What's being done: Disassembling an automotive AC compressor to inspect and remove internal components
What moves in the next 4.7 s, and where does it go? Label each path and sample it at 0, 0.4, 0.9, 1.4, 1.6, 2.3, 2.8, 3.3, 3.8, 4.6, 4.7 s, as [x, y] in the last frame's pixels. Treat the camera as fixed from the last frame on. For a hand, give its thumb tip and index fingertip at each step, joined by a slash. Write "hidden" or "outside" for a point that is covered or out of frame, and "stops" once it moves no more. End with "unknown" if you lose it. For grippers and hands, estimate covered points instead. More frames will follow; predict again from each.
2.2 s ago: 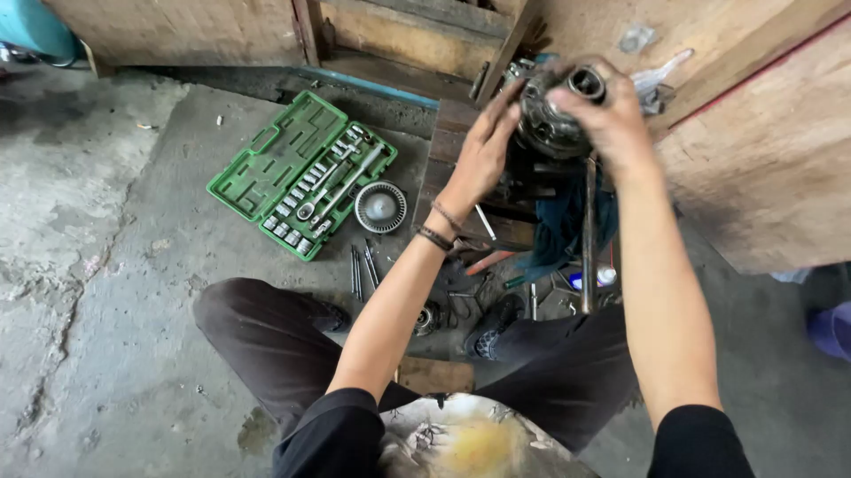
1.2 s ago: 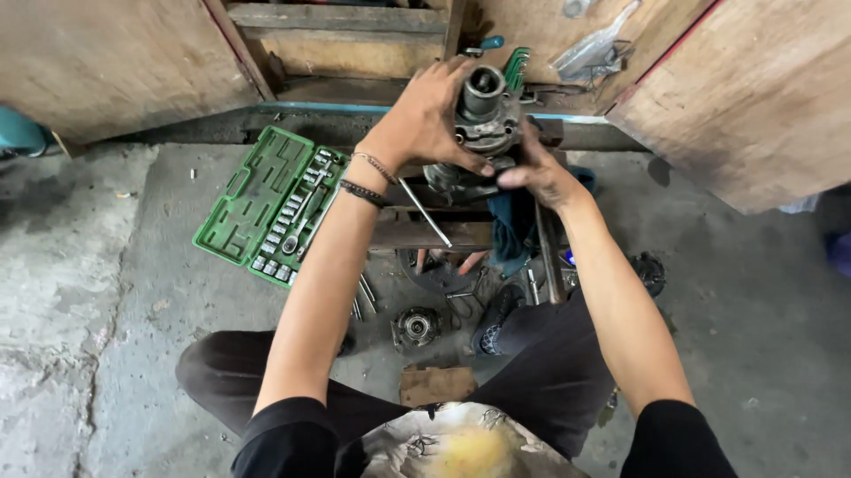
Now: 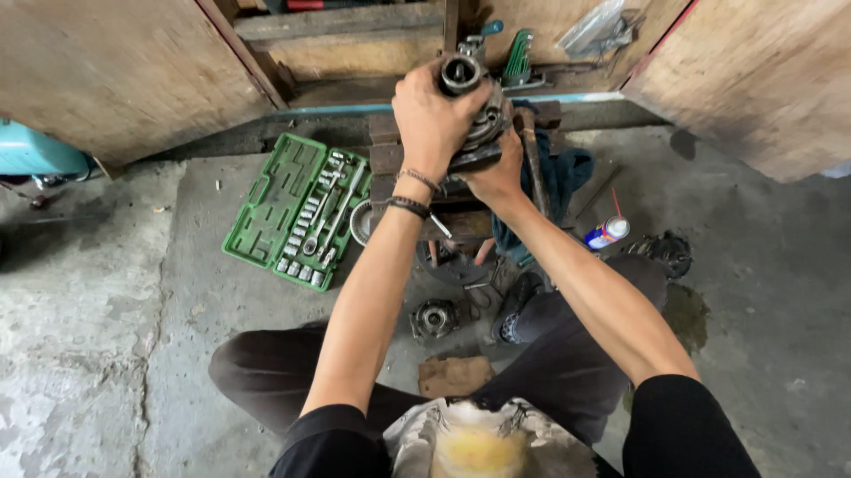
round metal compressor front cover with tubular nose: [471, 101] [466, 112] [455, 109] [457, 109] [456, 109] [460, 112] [468, 120] [480, 120] [472, 118] [469, 112] [467, 111]
left hand: [486, 85]/[457, 67] [481, 103]/[450, 79] [473, 108]/[466, 75] [475, 94]/[458, 73] [473, 101]/[459, 69] [431, 143]/[421, 92] [447, 180]/[457, 69] [463, 176]/[503, 68] [483, 122]/[458, 87] [481, 104]/[464, 73] [479, 102]/[459, 73]
right hand: [444, 156]/[472, 114] [442, 166]/[475, 130] [450, 185]/[486, 113] [474, 171]/[494, 118] [472, 176]/[490, 118] [482, 160]/[504, 101] [473, 183]/[492, 88] [476, 214]/[512, 100] [455, 170]/[500, 97] [440, 171]/[489, 98] [449, 156]/[489, 95]

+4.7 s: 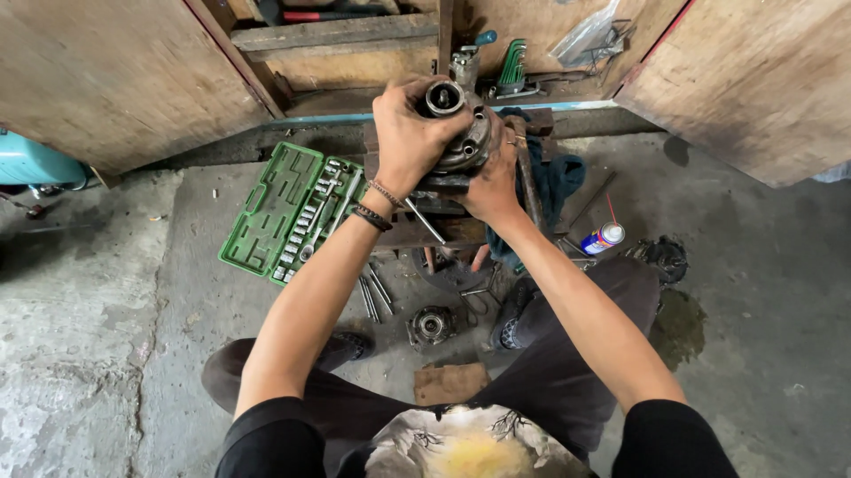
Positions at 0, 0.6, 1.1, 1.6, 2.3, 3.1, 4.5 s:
round metal compressor front cover with tubular nose: [453, 122] [449, 115] [461, 114] [463, 118] [466, 115] [467, 118] [463, 140]
left hand: [465, 113]/[445, 86] [401, 97]/[404, 105] [422, 106]/[414, 131] [424, 101]/[435, 134] [433, 96]/[424, 146] [435, 103]/[419, 142] [495, 210]/[421, 129]
right hand: [439, 166]/[477, 106] [494, 127]/[500, 121] [510, 101]/[518, 119] [488, 96]/[491, 132] [483, 88]/[482, 114] [488, 94]/[492, 125] [438, 135]/[452, 118]

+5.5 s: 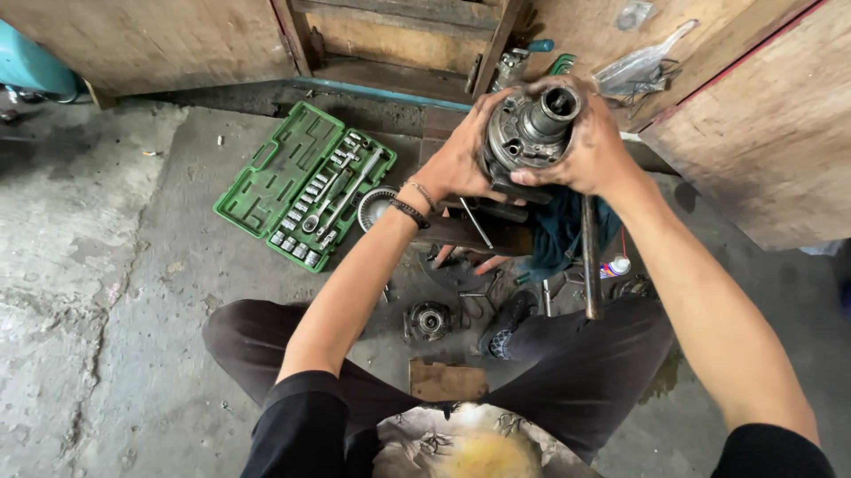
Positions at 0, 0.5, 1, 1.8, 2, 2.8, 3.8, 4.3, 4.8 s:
right hand: [512, 176]/[531, 96] [511, 159]/[532, 100] [504, 149]/[537, 89] [514, 150]/[521, 85] [517, 152]/[523, 88] [513, 146]/[524, 79] [508, 137]/[542, 78] [531, 126]/[536, 81] [540, 187]/[503, 91]

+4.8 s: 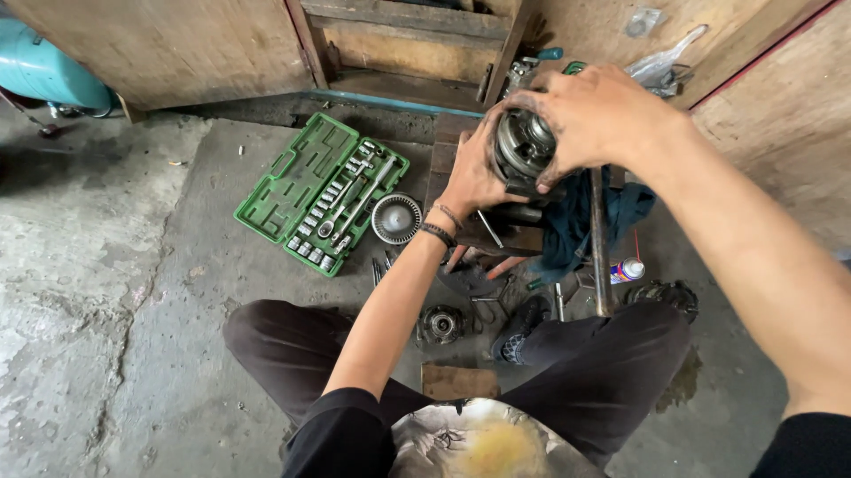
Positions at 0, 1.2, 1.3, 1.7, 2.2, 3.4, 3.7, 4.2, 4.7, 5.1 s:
round metal compressor front cover with tubular nose: [539, 133] [552, 121] [553, 120] [555, 120] [595, 71] [645, 78] [648, 83] [643, 83] [634, 95] [633, 97]
left hand: [538, 200]/[513, 105] [509, 105]/[514, 120] [514, 107]/[518, 126] [516, 105]/[518, 129] [550, 45]/[558, 70] [606, 129]/[598, 52] [606, 116]/[592, 72] [512, 123]/[520, 100] [498, 117]/[508, 108] [502, 113]/[506, 89]
right hand: [549, 194]/[513, 101] [595, 95]/[590, 107] [593, 104]/[609, 129] [593, 107]/[614, 121] [631, 51]/[609, 53] [646, 73]/[616, 79] [646, 82]/[610, 92] [648, 86]/[608, 81] [654, 92]/[616, 94] [649, 91]/[618, 99]

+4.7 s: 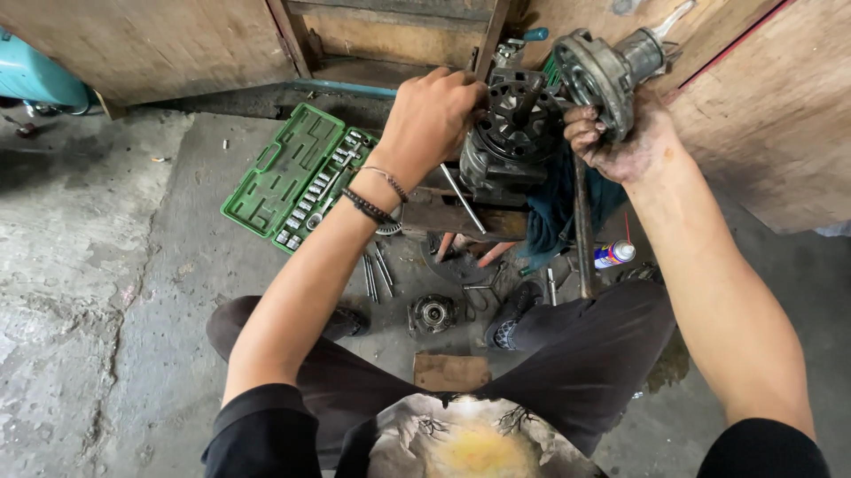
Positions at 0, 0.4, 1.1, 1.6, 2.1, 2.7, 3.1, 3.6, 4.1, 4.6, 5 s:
round metal compressor front cover with tubular nose: [605, 80] [604, 81] [606, 97] [612, 92] [603, 86] [590, 95] [593, 96] [629, 92] [625, 97] stops
left hand: [463, 108]/[472, 99] [470, 104]/[473, 79] [464, 112]/[467, 89] [450, 111]/[462, 90] [473, 111]/[471, 101] [456, 111]/[467, 73] [467, 99]/[472, 78] [550, 88]/[552, 86] [546, 89]/[539, 98] [554, 102]/[548, 77] [552, 95]/[552, 74]
right hand: [626, 75]/[586, 79] [621, 74]/[588, 84] [613, 98]/[591, 99] [622, 92]/[594, 92] [610, 80]/[587, 90] [599, 95]/[579, 96] [598, 95]/[577, 95] [636, 91]/[612, 95] [638, 93]/[615, 100] [634, 95]/[609, 99] [638, 96]/[607, 97]

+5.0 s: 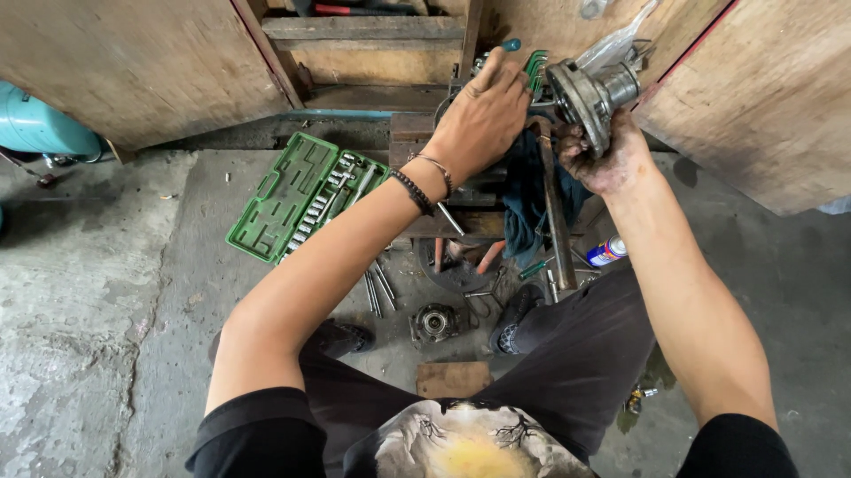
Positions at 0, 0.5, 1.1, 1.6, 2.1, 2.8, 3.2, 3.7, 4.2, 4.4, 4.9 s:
round metal compressor front cover with tubular nose: [589, 101] [582, 89] [512, 76] [492, 79] [485, 82] [484, 83] [487, 91] [488, 97] [485, 103] stops
left hand: [518, 103]/[516, 84] [493, 54]/[505, 37] [456, 84]/[461, 60] [437, 88]/[444, 67] [430, 91]/[438, 77] [430, 89]/[438, 73] [433, 91]/[444, 75] [436, 109]/[443, 88] [455, 154]/[435, 91] stops
right hand: [606, 97]/[575, 101] [598, 81]/[563, 91] [533, 47]/[514, 58] [517, 55]/[513, 45] [524, 56]/[514, 51] [523, 46]/[514, 56] [525, 68]/[516, 72] [517, 65]/[505, 65] [508, 73]/[503, 79] [511, 78]/[507, 86] [515, 82]/[504, 81]

